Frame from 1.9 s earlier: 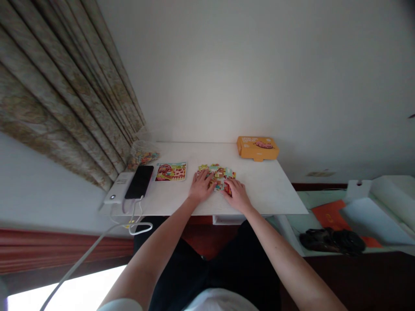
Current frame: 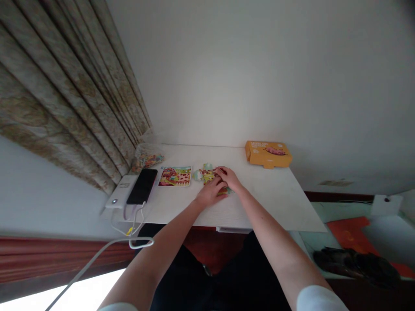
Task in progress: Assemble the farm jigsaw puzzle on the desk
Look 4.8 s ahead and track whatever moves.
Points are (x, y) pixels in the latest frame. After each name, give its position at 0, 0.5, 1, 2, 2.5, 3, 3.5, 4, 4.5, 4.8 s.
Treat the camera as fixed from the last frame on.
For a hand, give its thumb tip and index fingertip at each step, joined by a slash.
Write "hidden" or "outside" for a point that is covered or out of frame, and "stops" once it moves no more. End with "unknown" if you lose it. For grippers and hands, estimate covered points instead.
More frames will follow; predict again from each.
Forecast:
pile of colorful jigsaw pieces: (210, 177) (216, 178) (221, 165) (220, 163) (219, 163) (216, 158) stops
red jigsaw piece: hidden hidden hidden hidden hidden (209, 194) (212, 188) (218, 192) (205, 188) (207, 188)
left hand: (227, 194)/(228, 186) (222, 192)/(216, 175) (223, 168)/(220, 159) (209, 195)/(215, 190) (210, 195)/(213, 191) (213, 193)/(211, 185) (210, 180)/(211, 175) (218, 182)/(221, 178) (210, 166)/(212, 161) (202, 188)/(210, 181)
right hand: (217, 169)/(215, 170) (228, 177)/(227, 173) (223, 177)/(226, 173) (226, 173)/(226, 165) (216, 175)/(219, 165) (215, 164)/(213, 159) (219, 186)/(220, 179) (220, 193)/(222, 186) (221, 190)/(222, 184) (223, 192)/(222, 182)

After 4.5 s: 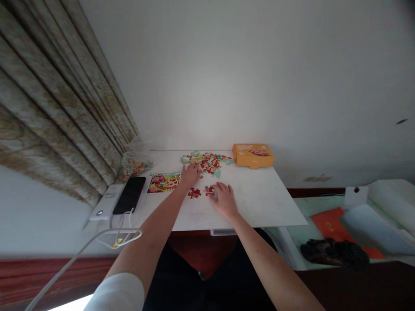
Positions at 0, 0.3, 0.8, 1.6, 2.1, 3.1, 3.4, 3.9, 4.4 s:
red and purple jigsaw piece: (209, 190) (210, 190) (210, 190) (215, 195) (207, 200) (194, 199) stops
red jigsaw piece: (195, 193) (196, 192) (196, 191) (203, 186) (203, 185) (213, 191) (214, 196) (205, 195) (206, 196)
left hand: (199, 170)/(201, 165) (191, 193)/(199, 185) (194, 202)/(197, 195) (196, 197)/(203, 189) (200, 208)/(208, 203) (192, 202)/(196, 197) stops
right hand: (210, 193)/(211, 187) (212, 195)/(211, 185) (213, 195)/(211, 188) (210, 199)/(214, 192) (216, 195)/(214, 194) (211, 193)/(211, 183) (210, 193)/(216, 194) (201, 197)/(203, 193) (203, 196)/(205, 195)

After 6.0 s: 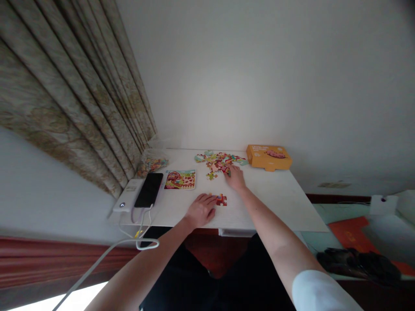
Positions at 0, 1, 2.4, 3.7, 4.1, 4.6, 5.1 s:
red and white barn jigsaw piece: (226, 171) (219, 189) (211, 190) (213, 193) stops
left hand: (215, 211)/(220, 203) (220, 213)/(223, 203) (219, 213)/(221, 205) (216, 204)/(221, 199) (216, 206)/(221, 201) (215, 201)/(217, 197) (214, 202)/(217, 198)
right hand: (225, 173)/(226, 164) (219, 190)/(217, 182) (211, 187)/(210, 183) (230, 168)/(231, 164) (238, 162)/(240, 156) (237, 166)/(240, 161) unknown

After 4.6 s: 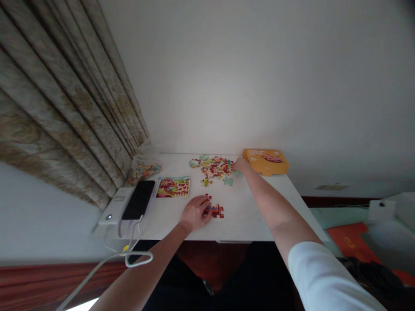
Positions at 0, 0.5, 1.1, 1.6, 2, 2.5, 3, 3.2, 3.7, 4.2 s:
mint jigsaw piece with red roof edge: (235, 166) (237, 169) (238, 174) (240, 172) (218, 200) (203, 192) (206, 193) stops
left hand: (209, 210)/(212, 205) (209, 210)/(212, 206) (206, 207)/(208, 206) (197, 199)/(201, 196) (216, 200)/(216, 196) (201, 190)/(202, 186) (203, 191)/(205, 187) (204, 193)/(209, 191) (212, 216)/(213, 205) (212, 217)/(213, 206)

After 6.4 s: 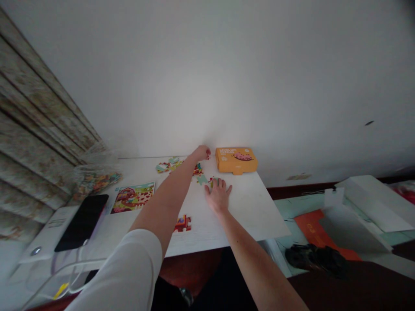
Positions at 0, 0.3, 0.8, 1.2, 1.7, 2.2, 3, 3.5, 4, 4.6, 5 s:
red and yellow jigsaw piece: (208, 153) (202, 150) (180, 204) (184, 211) (194, 207) (198, 207) stops
mint green jigsaw piece: (213, 181) (213, 181) (213, 181) (213, 181) (213, 181) (213, 181) (213, 181) (215, 182) (219, 184) (198, 195) (198, 195)
left hand: (214, 154)/(211, 151) (203, 150)/(203, 149) (182, 202)/(183, 202) (180, 213)/(182, 209) (180, 230)/(182, 221) (179, 230)/(182, 223) (179, 229)/(182, 223) (179, 228)/(182, 222) (204, 229)/(204, 216) stops
right hand: (207, 185)/(212, 180) (208, 185)/(212, 179) (207, 188)/(208, 182) (188, 208)/(190, 200) (195, 204)/(198, 197) (200, 205)/(202, 200) (203, 204)/(203, 202) (213, 185)/(220, 182) (217, 189)/(219, 184) (201, 196)/(196, 193) (200, 200)/(196, 193)

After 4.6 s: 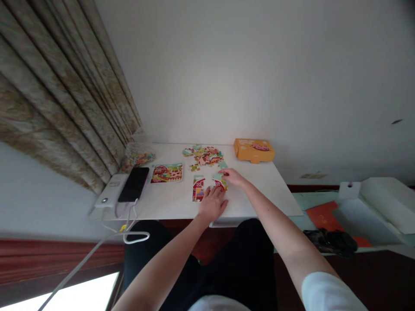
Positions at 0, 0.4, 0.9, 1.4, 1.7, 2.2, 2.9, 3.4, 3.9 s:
striped barn roof jigsaw piece: hidden hidden hidden hidden hidden (216, 160) (205, 180) (208, 179) (208, 180)
left hand: (226, 200)/(226, 192) (226, 200)/(226, 193) (225, 200)/(226, 193) (214, 192)/(219, 188) (213, 167)/(214, 158) (216, 162)/(215, 155) (202, 182)/(205, 176) (206, 182)/(209, 176) (206, 182)/(211, 178)
right hand: (221, 177)/(217, 175) (221, 181)/(217, 175) (220, 181)/(216, 179) (225, 189)/(220, 184) (225, 188)/(223, 182) (225, 188)/(223, 182) (220, 189)/(218, 183) stops

